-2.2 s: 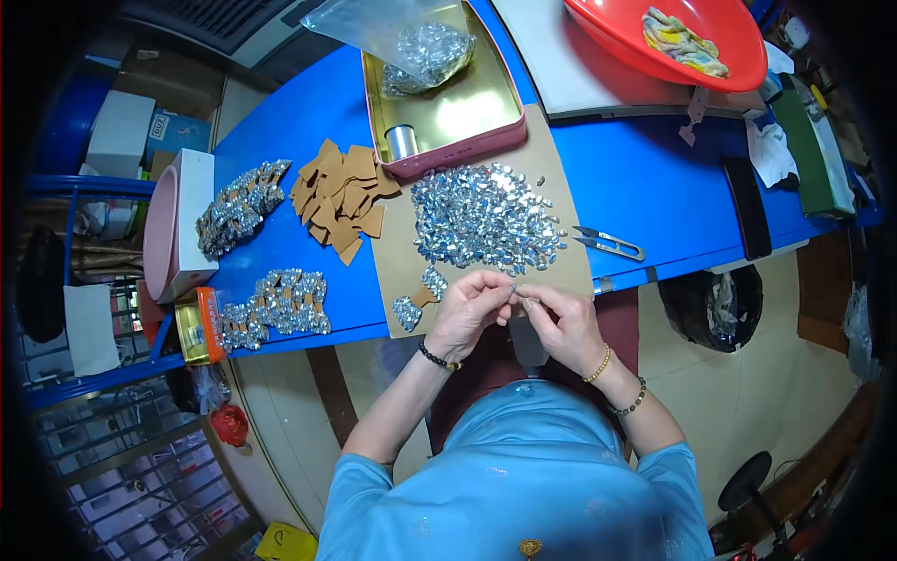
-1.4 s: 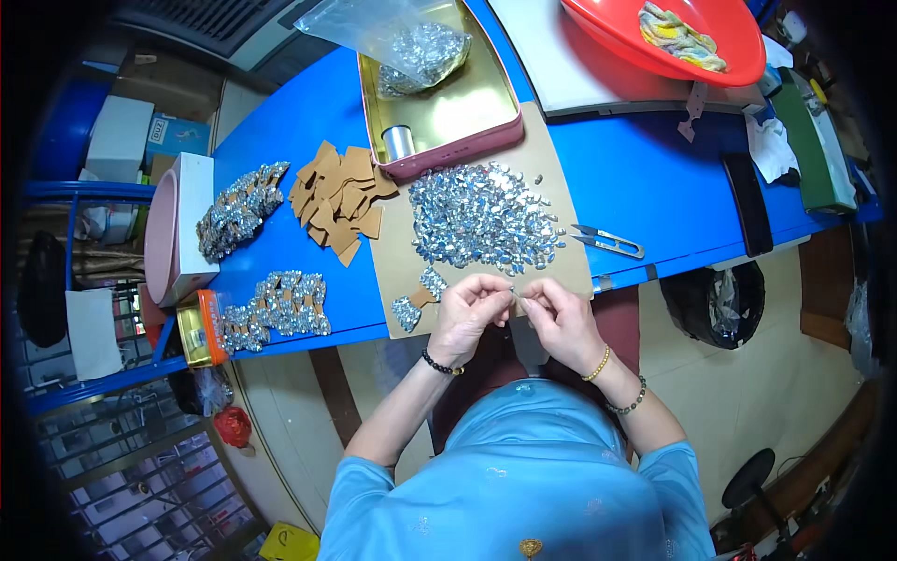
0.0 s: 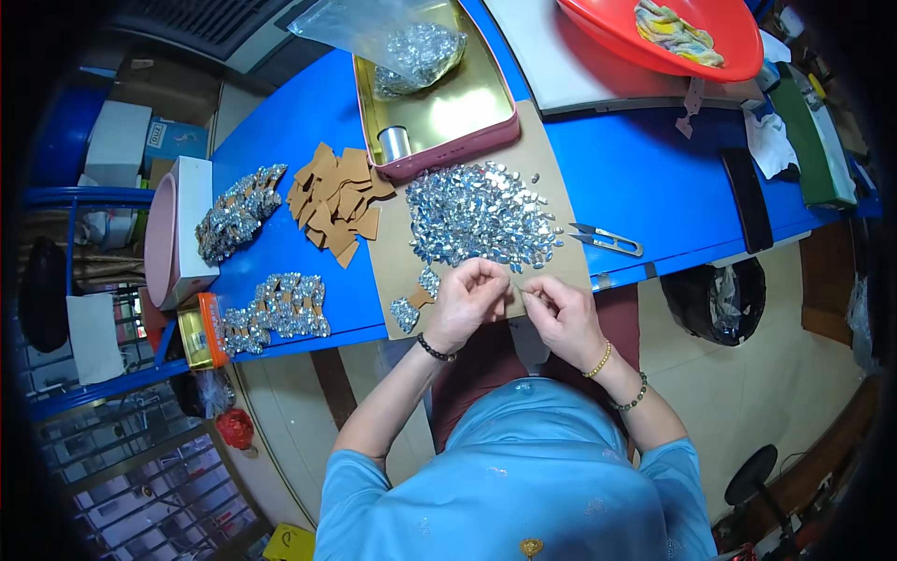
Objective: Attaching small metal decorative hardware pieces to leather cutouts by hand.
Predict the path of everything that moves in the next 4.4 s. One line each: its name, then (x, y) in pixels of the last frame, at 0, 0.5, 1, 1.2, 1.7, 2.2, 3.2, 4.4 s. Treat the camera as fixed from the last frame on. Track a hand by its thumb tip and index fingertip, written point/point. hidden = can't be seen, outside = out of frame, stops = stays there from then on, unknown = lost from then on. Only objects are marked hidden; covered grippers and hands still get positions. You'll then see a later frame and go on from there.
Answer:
left hand: (504, 281)/(502, 282) (501, 286)/(506, 283) (504, 290)/(509, 286) (511, 296)/(513, 293) (492, 273)/(494, 267) (501, 282)/(501, 279) (497, 284)/(506, 285) (514, 309)/(516, 308)

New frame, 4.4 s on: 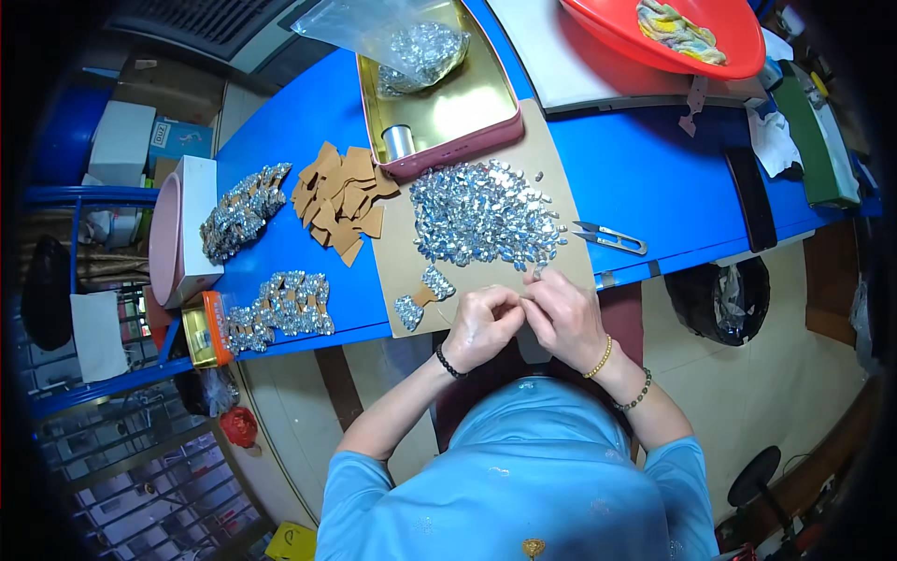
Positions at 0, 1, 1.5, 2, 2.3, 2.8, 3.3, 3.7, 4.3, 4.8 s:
bow-shaped leather cutout with silver rhinestones: (423, 296) (423, 296) (423, 296) (423, 296) (423, 296) (423, 296) (423, 296) (426, 300) (474, 347) (484, 350)
sewing needle with thread: hidden hidden (535, 291) (524, 296) (522, 302) (529, 315) (553, 333) (554, 473) (511, 346) (509, 346)
small silver rhinestone: hidden hidden (520, 269) (520, 291) (516, 296) (523, 313) (508, 330) hidden hidden hidden
left hand: (519, 306)/(521, 306) (514, 267)/(515, 262) (518, 273)/(513, 268) (514, 295)/(513, 288) (513, 301)/(512, 293) (519, 319)/(518, 311) (494, 335)/(495, 332) (441, 312)/(472, 324) (482, 342)/(493, 339) (495, 350)/(505, 346)
right hand: (531, 297)/(531, 293) (543, 289)/(546, 291) (538, 295)/(541, 296) (533, 305)/(528, 294) (533, 311)/(528, 303) (530, 322)/(529, 318) (553, 351)/(557, 355) (570, 496)/(574, 497) (523, 358)/(521, 352) (526, 359)/(519, 349)

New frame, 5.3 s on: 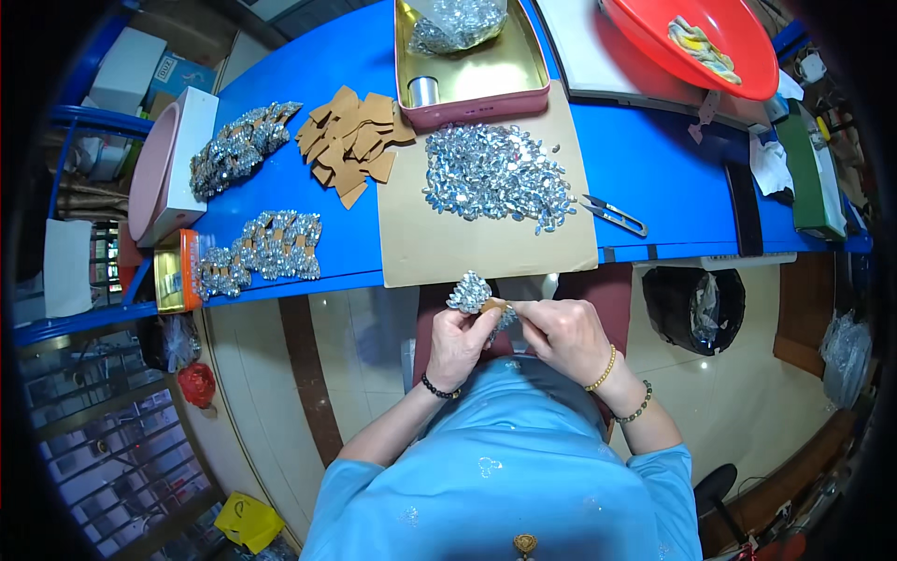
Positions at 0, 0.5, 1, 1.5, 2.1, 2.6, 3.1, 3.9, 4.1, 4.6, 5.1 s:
bow-shaped leather cutout with silver rhinestones: (491, 304) (490, 302) (480, 295) (481, 295) (493, 296) (472, 293) (476, 294) (492, 322) (490, 326) (493, 322) (473, 302)
sewing needle with thread: (510, 306) (512, 304) (503, 296) (505, 296) hidden hidden hidden (499, 298) (497, 298) (533, 279) (709, 265)
left hand: (496, 312)/(503, 308) (494, 312)/(493, 298) (487, 306)/(489, 299) (487, 305)/(489, 296) (484, 309)/(484, 300) (478, 299)/(486, 296) (481, 301)/(487, 295) (492, 321)/(498, 305) (494, 325)/(494, 305) (497, 324)/(495, 302) (472, 318)/(480, 314)
right hand: (529, 321)/(520, 309) (523, 314)/(523, 309) (519, 310)/(515, 300) (519, 309)/(516, 299) (513, 308)/(509, 301) (513, 309)/(507, 299) (514, 309)/(510, 302) (506, 304)/(506, 303) (503, 306)/(500, 305) (540, 286)/(542, 286) (725, 254)/(715, 257)

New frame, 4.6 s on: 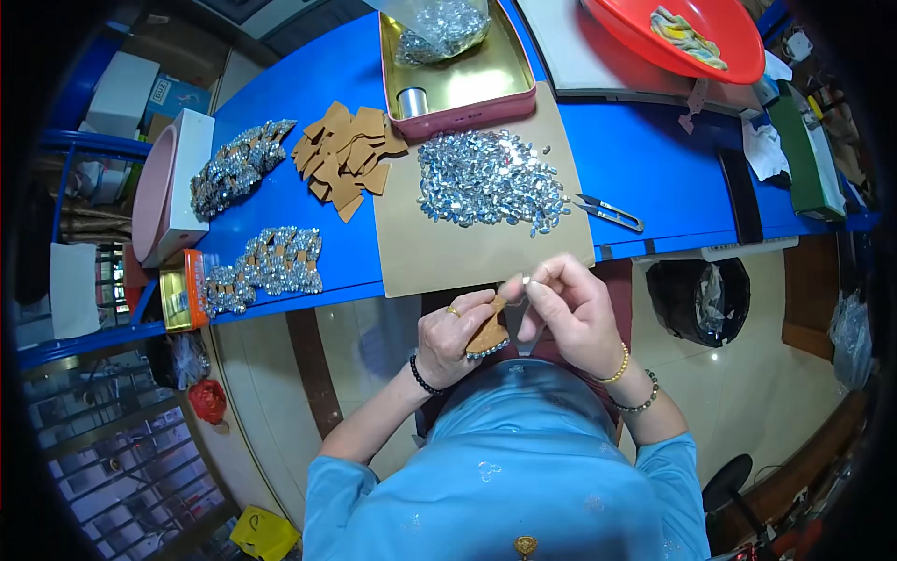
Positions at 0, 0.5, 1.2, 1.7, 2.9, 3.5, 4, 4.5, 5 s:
bow-shaped leather cutout with silver rhinestones: (492, 327) (473, 308) (490, 320) (497, 327) (502, 358) (501, 361) stops
sewing needle with thread: (527, 282) (707, 256) (692, 287) (652, 308) (517, 341) stops
left hand: (497, 328)/(494, 307) (473, 323)/(481, 319) (487, 327)/(504, 329) (504, 343)/(521, 339) (499, 356)/(500, 344) (499, 357)/(501, 347) unknown
right hand: (534, 289)/(537, 288) (722, 244)/(712, 248) (690, 289)/(685, 294) (659, 302)/(656, 307) (536, 354)/(535, 347) (544, 354)/(531, 344) (542, 353)/(530, 344) (541, 355)/(540, 350) (543, 352)/(538, 348)

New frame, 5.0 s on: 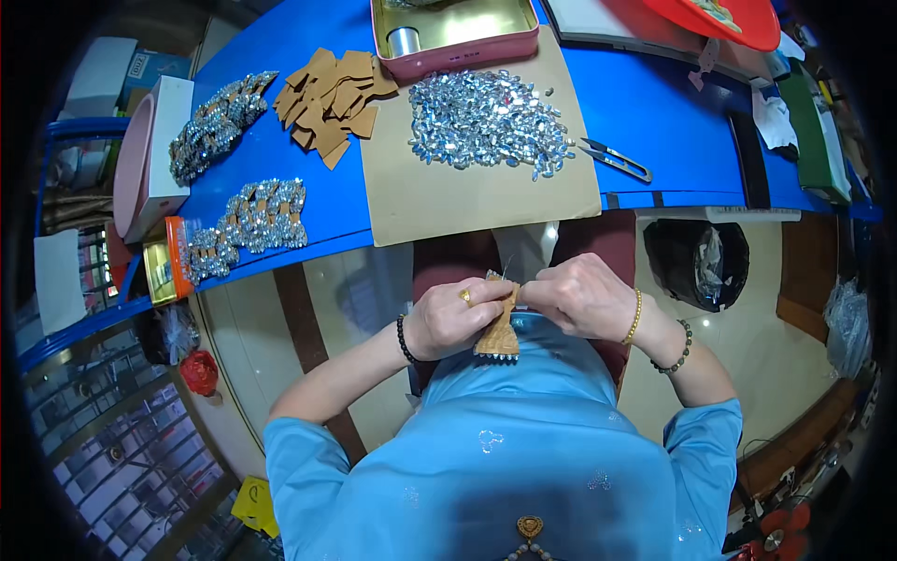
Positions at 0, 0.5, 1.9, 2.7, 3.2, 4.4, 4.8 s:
bow-shaped leather cutout with silver rhinestones: (500, 318) (508, 297) (509, 281) (500, 263) (449, 244) (492, 250) (507, 263)
sewing needle with thread: (517, 296) hidden hidden hidden (660, 274) (513, 264) (538, 242)
left hand: (499, 316)/(499, 305) (504, 313)/(515, 307) (504, 293)/(512, 294) (506, 280)/(509, 278) (447, 244)/(456, 249) (505, 265)/(497, 257) (510, 278)/(507, 268)
right hand: (545, 304)/(541, 300) (534, 312)/(531, 307) (538, 297)/(529, 290) (520, 300)/(519, 295) (660, 259)/(659, 265) (524, 269)/(527, 271) (541, 248)/(547, 247)

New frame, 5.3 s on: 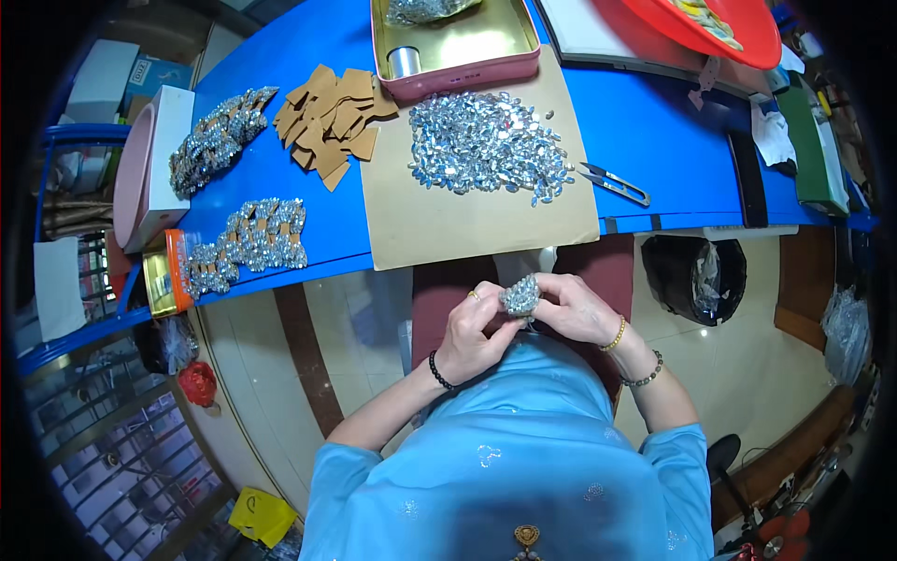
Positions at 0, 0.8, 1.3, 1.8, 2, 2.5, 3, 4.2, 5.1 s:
bow-shaped leather cutout with silver rhinestones: (521, 300) (511, 298) (509, 300) (505, 306) (501, 308) (504, 310) (531, 344) hidden (520, 348)
sewing needle with thread: (533, 278) (527, 295) (520, 298) (560, 273) (610, 266) (654, 283) hidden (529, 334) (528, 326)
left hand: (518, 319)/(517, 305) (519, 321)/(521, 301) (515, 320)/(520, 296) (511, 323)/(518, 306) (504, 321)/(512, 313) (496, 312)/(505, 319) (519, 345)/(527, 334) unknown
right hand: (525, 303)/(530, 307) (531, 275)/(528, 284) (524, 293)/(521, 301) (572, 258)/(568, 268) (626, 248)/(619, 260) (688, 244)/(679, 252) (600, 278)/(600, 282) (551, 350)/(539, 335) (549, 334)/(545, 331)

